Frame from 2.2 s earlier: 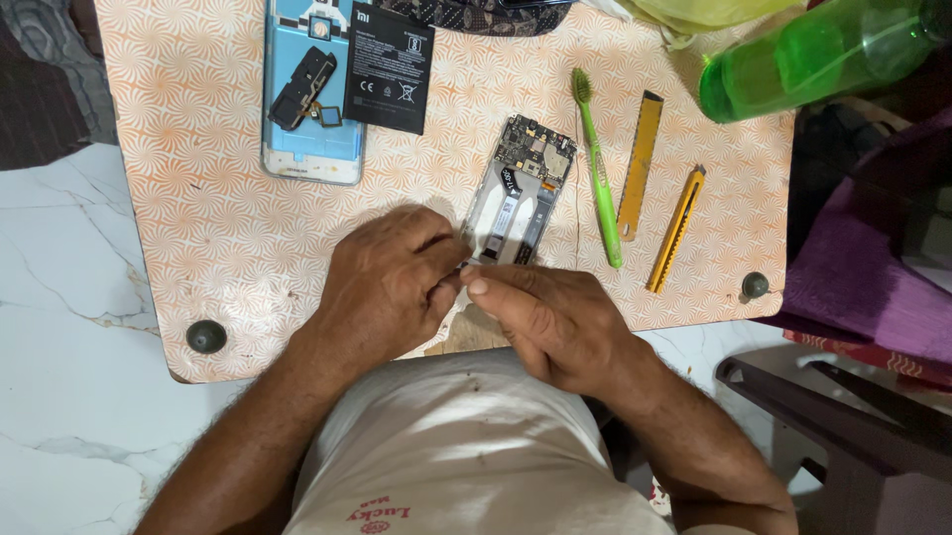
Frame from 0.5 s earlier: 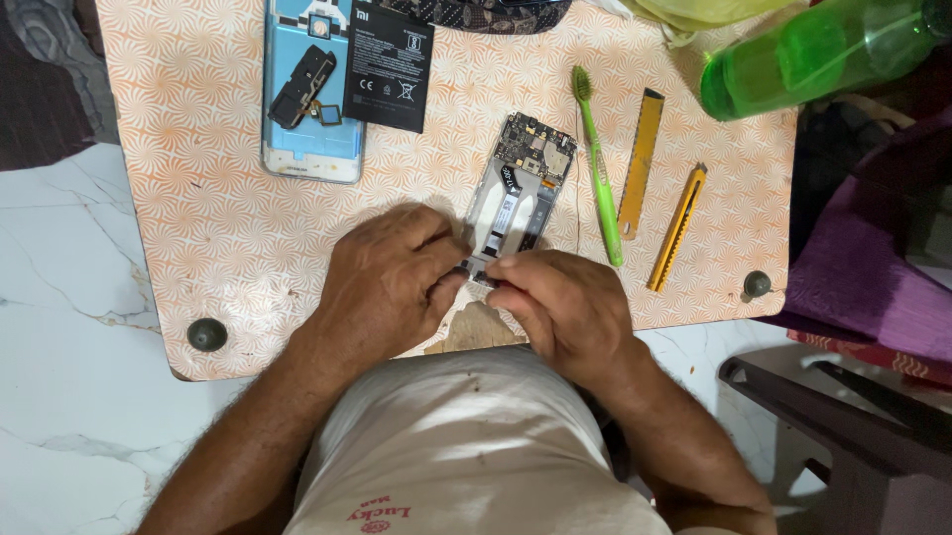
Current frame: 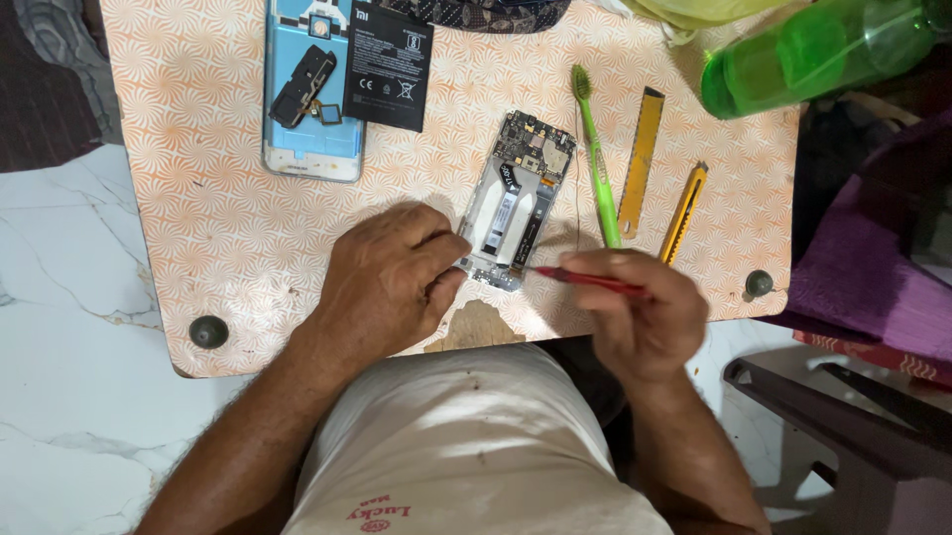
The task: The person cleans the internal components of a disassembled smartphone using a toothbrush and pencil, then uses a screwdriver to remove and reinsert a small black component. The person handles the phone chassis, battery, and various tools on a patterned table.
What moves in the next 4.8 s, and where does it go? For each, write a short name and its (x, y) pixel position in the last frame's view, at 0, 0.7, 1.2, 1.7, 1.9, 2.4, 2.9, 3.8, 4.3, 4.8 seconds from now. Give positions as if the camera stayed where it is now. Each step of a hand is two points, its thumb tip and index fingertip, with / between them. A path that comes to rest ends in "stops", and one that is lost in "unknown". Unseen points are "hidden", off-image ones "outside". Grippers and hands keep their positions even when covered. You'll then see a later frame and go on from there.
red precision screwdriver: (583, 279) (698, 234) (689, 168) (648, 165) stops
left hand: (460, 277)/(463, 254) (466, 267)/(469, 246) (470, 260)/(470, 236) (472, 262)/(472, 238) (472, 260)/(469, 239) (467, 271)/(461, 254) (467, 266)/(461, 251) (463, 267)/(459, 235) (469, 265)/(456, 227) (473, 260)/(457, 218)
right hand: (583, 291)/(617, 262) (714, 259)/(724, 247) (668, 221)/(672, 199) (553, 377)/(527, 361) (505, 286)/(493, 272) (493, 236)/(485, 221) (498, 235)/(492, 220) (573, 372)/(557, 352) (515, 245)/(542, 184) (545, 217)/(565, 158)

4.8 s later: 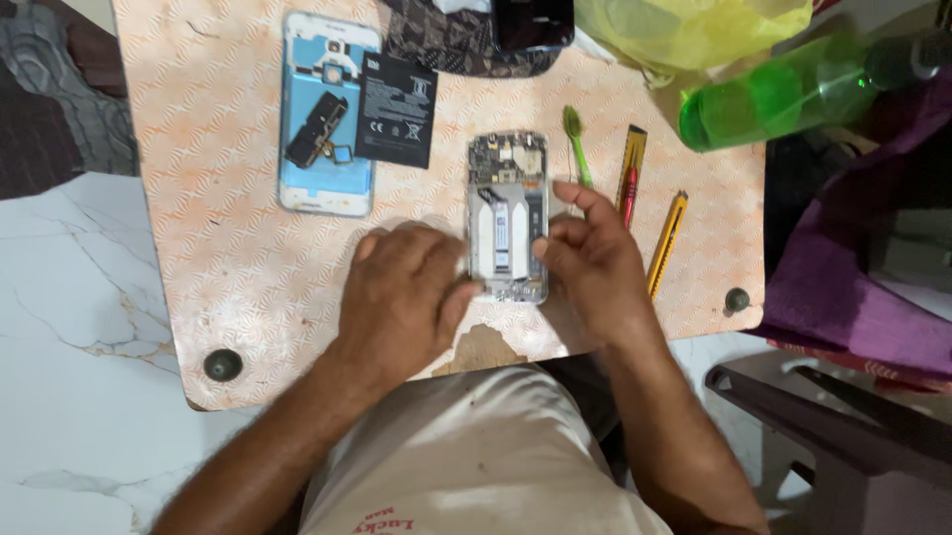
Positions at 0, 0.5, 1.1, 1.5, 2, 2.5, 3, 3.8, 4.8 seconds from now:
black loudspeaker module: (315, 131) (315, 131) (315, 131) (315, 131) (329, 90) (318, 87) (305, 99) (439, 246) (467, 265)
left hand: (476, 284)/(460, 245) (463, 244)/(479, 205) (442, 235)/(435, 217) (308, 152)/(276, 125) (321, 105)/(297, 83) (306, 74)/(303, 75) (289, 68)/(291, 85) (424, 226)/(427, 227) (440, 231)/(451, 236)
right hand: (538, 242)/(554, 189) (531, 245)/(547, 203) (525, 240)/(537, 215) (510, 241)/(528, 211) (510, 248)/(525, 217) (511, 247)/(528, 216) (517, 246)/(531, 219) (486, 247)/(474, 209) (481, 274)/(484, 240)

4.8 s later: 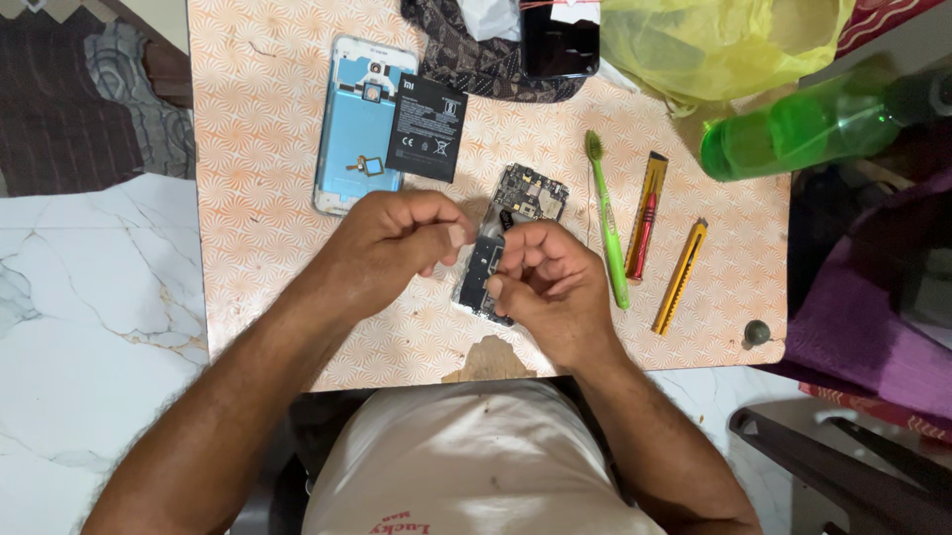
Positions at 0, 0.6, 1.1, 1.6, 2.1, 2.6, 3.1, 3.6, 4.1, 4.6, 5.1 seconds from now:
black loudspeaker module: (479, 275) (487, 273) (486, 269) (483, 280) (485, 300) (490, 283) (498, 286) (497, 290) (493, 291) stops
left hand: (455, 239)/(465, 244) (452, 293)/(467, 287) (459, 301)/(466, 288) (448, 298)/(461, 292) (455, 307)/(466, 292) (459, 313)/(466, 241) (441, 297)/(432, 245) (459, 305)/(447, 261) (460, 309)/(456, 262) (457, 315)/(453, 273) (451, 313)/(453, 290)
right hand: (492, 283)/(496, 250) (500, 282)/(511, 257) (493, 284)/(512, 264) (498, 306)/(504, 245) (491, 316)/(490, 279) (500, 304)/(508, 266) (505, 307)/(518, 273) (504, 311)/(518, 276) (501, 314)/(512, 279) (504, 312)/(517, 284) (497, 314)/(509, 281)

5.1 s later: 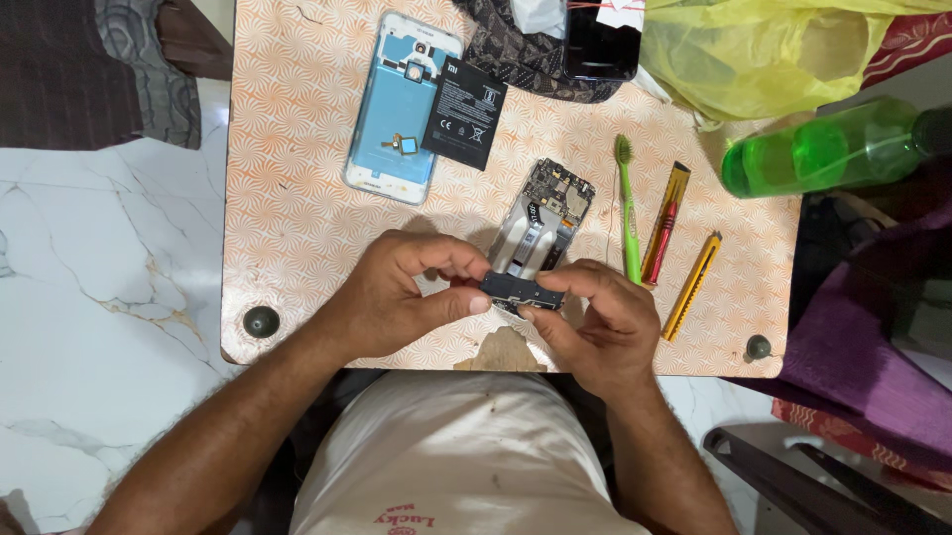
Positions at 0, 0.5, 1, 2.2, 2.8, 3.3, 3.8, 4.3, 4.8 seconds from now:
black loudspeaker module: (522, 291) (521, 290) (521, 290) (517, 289) (514, 288) (513, 290) (506, 286) (509, 313) (498, 307)
left hand: (486, 306)/(487, 284) (486, 302)/(487, 286) (486, 302)/(489, 284) (489, 307)/(497, 268) (496, 306)/(502, 263) (499, 309)/(508, 278) (503, 302)/(512, 261) (466, 320)/(475, 285) (468, 317)/(475, 287)
right hand: (528, 311)/(545, 280) (526, 311)/(543, 279) (525, 311)/(541, 278) (520, 308)/(539, 275) (512, 306)/(533, 271) (509, 309)/(537, 273) (518, 302)/(532, 282) (526, 343)/(538, 325) (503, 334)/(515, 318)

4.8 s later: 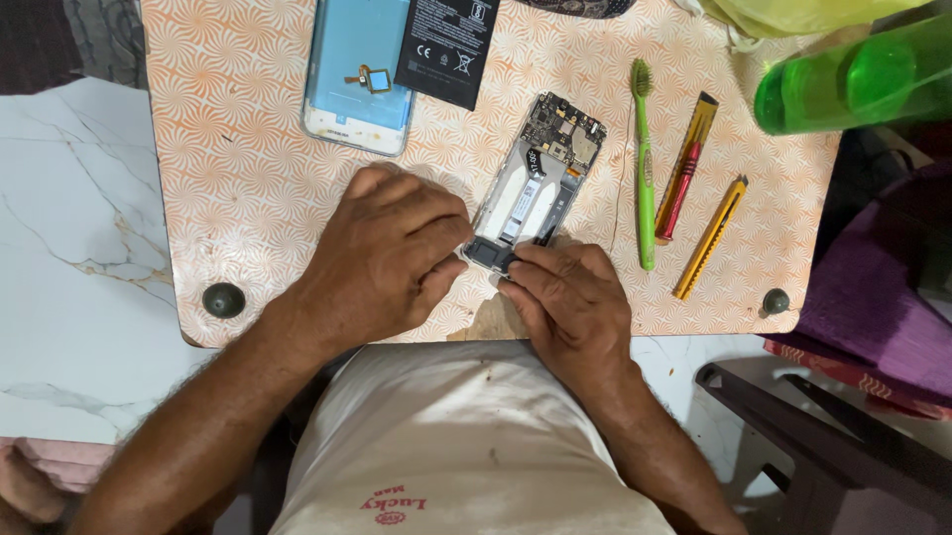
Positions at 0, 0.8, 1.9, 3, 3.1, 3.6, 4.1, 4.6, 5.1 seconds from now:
open smartphone chassis: (534, 190) (534, 190) (534, 190) (534, 190) (559, 186) (568, 188) (578, 187) (564, 145) (542, 146)
black loudspeaker module: (495, 257) (493, 258) (497, 256) (513, 258) (513, 258) (517, 260) (526, 267) (521, 244) (515, 247)
left hand: (461, 269)/(468, 235) (465, 272)/(472, 236) (469, 274)/(478, 239) (471, 259)/(485, 254) (471, 256)/(486, 252) (497, 265)/(506, 214) (512, 216)/(538, 201) (527, 163)/(542, 150) (513, 173)/(540, 129)
right hand: (501, 286)/(515, 269) (495, 288)/(507, 265) (503, 288)/(517, 263) (594, 115)/(608, 90) (602, 119)/(613, 97) (601, 121)/(596, 104) (600, 104)/(589, 91) (592, 43)/(589, 26) (505, 289)/(530, 239)

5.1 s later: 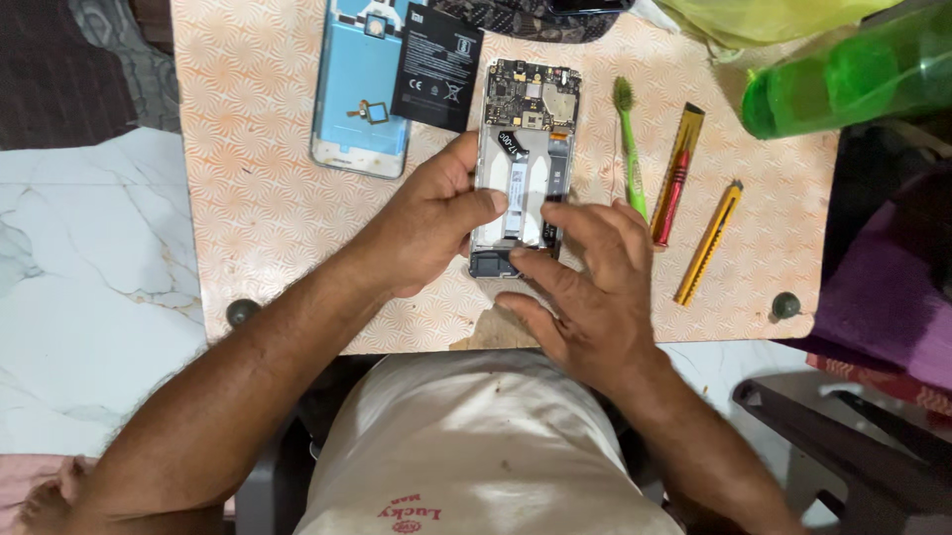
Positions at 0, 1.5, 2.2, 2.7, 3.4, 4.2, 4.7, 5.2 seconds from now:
open smartphone chassis: (524, 169) (515, 148) (519, 156) (521, 154) (521, 154) (531, 173) (539, 179) (538, 189)
black loudspeaker module: (509, 265) (525, 247) (527, 255) (527, 253) (528, 254) (528, 265) stops
left hand: (505, 195)/(529, 154) (507, 241)/(521, 132) (514, 252)/(525, 139) (520, 254)/(531, 142) (519, 263)/(530, 154) (526, 259)/(525, 179) (509, 216)/(517, 164) (520, 288)/(528, 267)
right hand: (501, 304)/(519, 256) (536, 279)/(596, 209) (550, 279)/(568, 237) (552, 274)/(583, 218) (554, 274)/(572, 215) (550, 266)/(553, 261) stops

